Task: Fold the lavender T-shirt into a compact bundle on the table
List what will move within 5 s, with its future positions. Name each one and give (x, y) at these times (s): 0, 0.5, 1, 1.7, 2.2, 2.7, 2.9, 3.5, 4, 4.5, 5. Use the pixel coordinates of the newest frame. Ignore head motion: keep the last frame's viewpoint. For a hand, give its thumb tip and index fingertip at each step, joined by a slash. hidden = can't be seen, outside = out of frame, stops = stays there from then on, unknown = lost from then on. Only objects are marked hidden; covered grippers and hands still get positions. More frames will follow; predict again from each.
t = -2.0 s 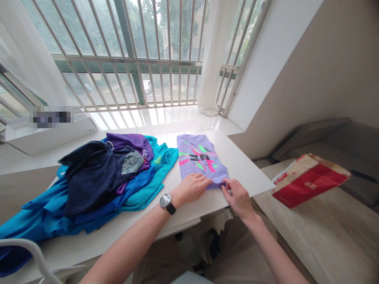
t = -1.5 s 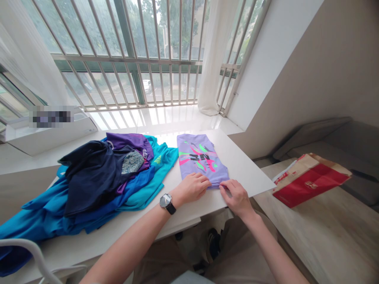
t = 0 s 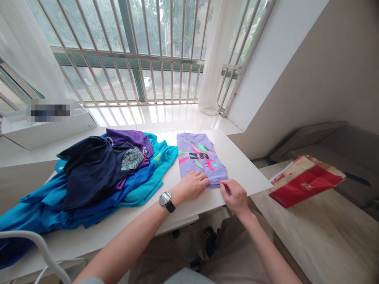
left hand: (205, 186)/(209, 184) (206, 188)/(209, 185) (206, 189)/(209, 185) (206, 188)/(209, 184) (207, 188)/(210, 184) (208, 186)/(211, 183) (209, 187)/(210, 183) (205, 184)/(208, 186) (208, 186)/(213, 180) (217, 185)/(212, 180) (218, 177)/(217, 180)
right hand: (222, 185)/(220, 185) (221, 180)/(219, 181) (210, 173)/(208, 170) (210, 172)/(208, 170) (211, 172)/(209, 170) (211, 172)/(209, 170) (211, 172)/(209, 170) (215, 169)/(213, 169) (224, 165)/(220, 168) (233, 174)/(229, 174) (232, 175)/(229, 177)

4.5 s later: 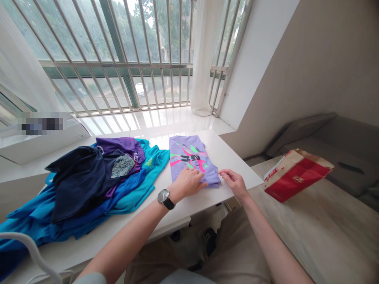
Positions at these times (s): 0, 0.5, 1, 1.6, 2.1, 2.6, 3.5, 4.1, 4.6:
lavender printed T-shirt: (192, 161) (192, 161) (191, 162) (191, 161) (191, 161) (194, 170) stops
left hand: (207, 186)/(203, 181) (209, 178)/(208, 180) (201, 165)/(202, 169) (207, 174)/(208, 174) (211, 186)/(209, 186) (194, 220)/(194, 193) (178, 185)/(176, 188) (186, 184)/(187, 174) (184, 194)/(184, 176)
right hand: (222, 173)/(219, 174) (222, 174)/(219, 177) (209, 183)/(211, 183) (212, 178)/(213, 178) (215, 182)/(210, 179) (210, 211)/(209, 192) (217, 184)/(216, 186) (208, 185)/(207, 174) (204, 194)/(207, 175)

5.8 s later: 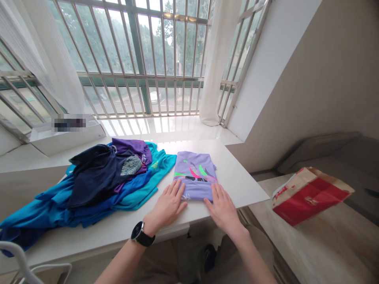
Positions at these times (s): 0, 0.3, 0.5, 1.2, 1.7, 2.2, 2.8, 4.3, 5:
left hand: (187, 203)/(187, 185) (183, 187)/(183, 182) (181, 181)/(179, 183) (181, 177)/(180, 181) stops
right hand: (205, 198)/(211, 184) (210, 197)/(218, 184) (210, 197)/(218, 184) (211, 196)/(218, 182) (216, 189)/(220, 179) (212, 181)/(213, 182) stops

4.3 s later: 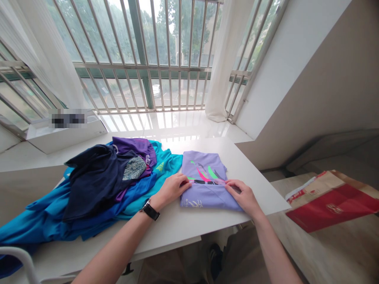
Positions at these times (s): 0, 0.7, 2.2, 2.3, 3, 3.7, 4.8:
left hand: (191, 184)/(187, 186) (191, 183)/(188, 185) (191, 183)/(189, 185) (190, 183)/(189, 185) (193, 158)/(192, 156) (191, 159)/(195, 156) (194, 179)/(198, 174)
right hand: (226, 186)/(227, 187) (226, 186)/(226, 187) (201, 164)/(202, 156) (196, 163)/(198, 154) (197, 163)/(198, 155) (204, 160)/(208, 149) (219, 177)/(215, 176)

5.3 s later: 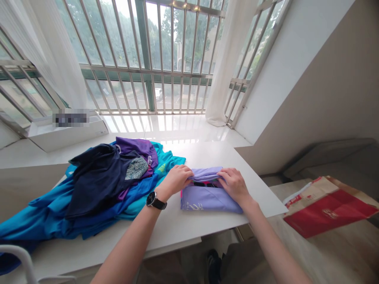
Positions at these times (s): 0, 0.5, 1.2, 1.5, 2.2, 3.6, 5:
left hand: (191, 179)/(194, 179) (190, 180)/(192, 179) (193, 184)/(191, 184) (192, 184)/(191, 184) (191, 181)/(191, 183) (194, 186)/(190, 185) (198, 186)/(194, 184)
right hand: (219, 177)/(216, 176) (220, 182)/(217, 179) (223, 185)/(219, 183) stops

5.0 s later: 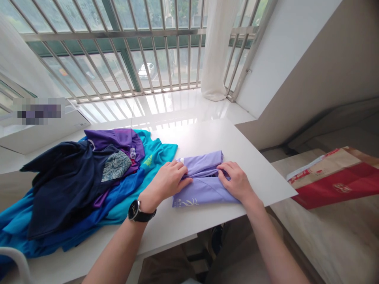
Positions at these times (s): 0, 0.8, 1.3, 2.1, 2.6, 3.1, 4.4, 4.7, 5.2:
left hand: (192, 179)/(186, 176) (188, 176)/(186, 176) (212, 199)/(210, 175) (220, 197)/(216, 179) (217, 197)/(214, 187) (215, 197)/(214, 187) (205, 183)/(201, 165) (200, 185)/(196, 166) (186, 166)/(186, 157)
right hand: (221, 171)/(217, 170) (223, 176)/(219, 176) (220, 163)/(220, 163) (214, 157)/(217, 161) (217, 164)/(221, 165) (211, 171)/(220, 166) (219, 173)/(221, 170) (202, 170)/(205, 158) (205, 170)/(211, 156)

